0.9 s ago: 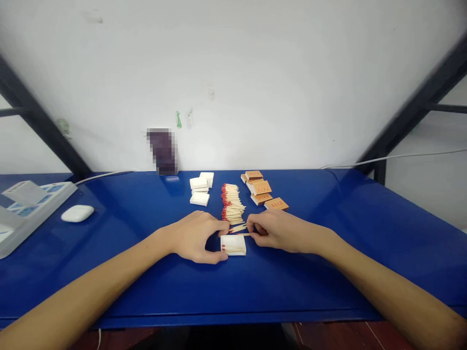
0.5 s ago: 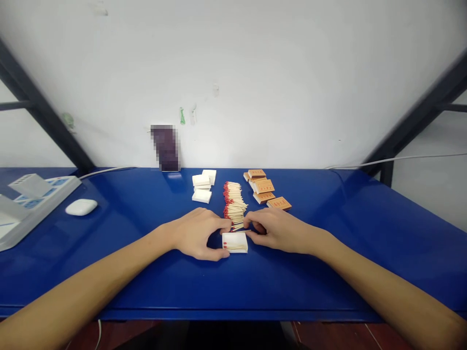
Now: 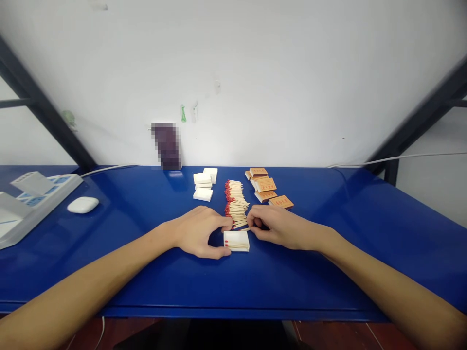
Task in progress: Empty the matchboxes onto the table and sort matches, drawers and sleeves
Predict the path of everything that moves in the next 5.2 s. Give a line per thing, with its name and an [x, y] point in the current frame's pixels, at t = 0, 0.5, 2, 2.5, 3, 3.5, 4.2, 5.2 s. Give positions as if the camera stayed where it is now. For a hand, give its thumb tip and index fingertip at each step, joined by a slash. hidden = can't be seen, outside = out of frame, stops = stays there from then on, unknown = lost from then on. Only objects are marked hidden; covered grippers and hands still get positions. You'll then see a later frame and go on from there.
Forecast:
red-tipped wooden match: hidden hidden [240, 224] [239, 225] [240, 227] [242, 235] hidden hidden
red-tipped wooden match: hidden hidden hidden hidden hidden [241, 222] [243, 226] [238, 237]
right hand: [254, 228]/[256, 231] [258, 234]/[261, 236] [249, 224]/[244, 226] [251, 225]/[246, 228] [250, 227]/[249, 231] [256, 237]/[258, 238] [249, 227]/[253, 230] [243, 235]/[244, 238]

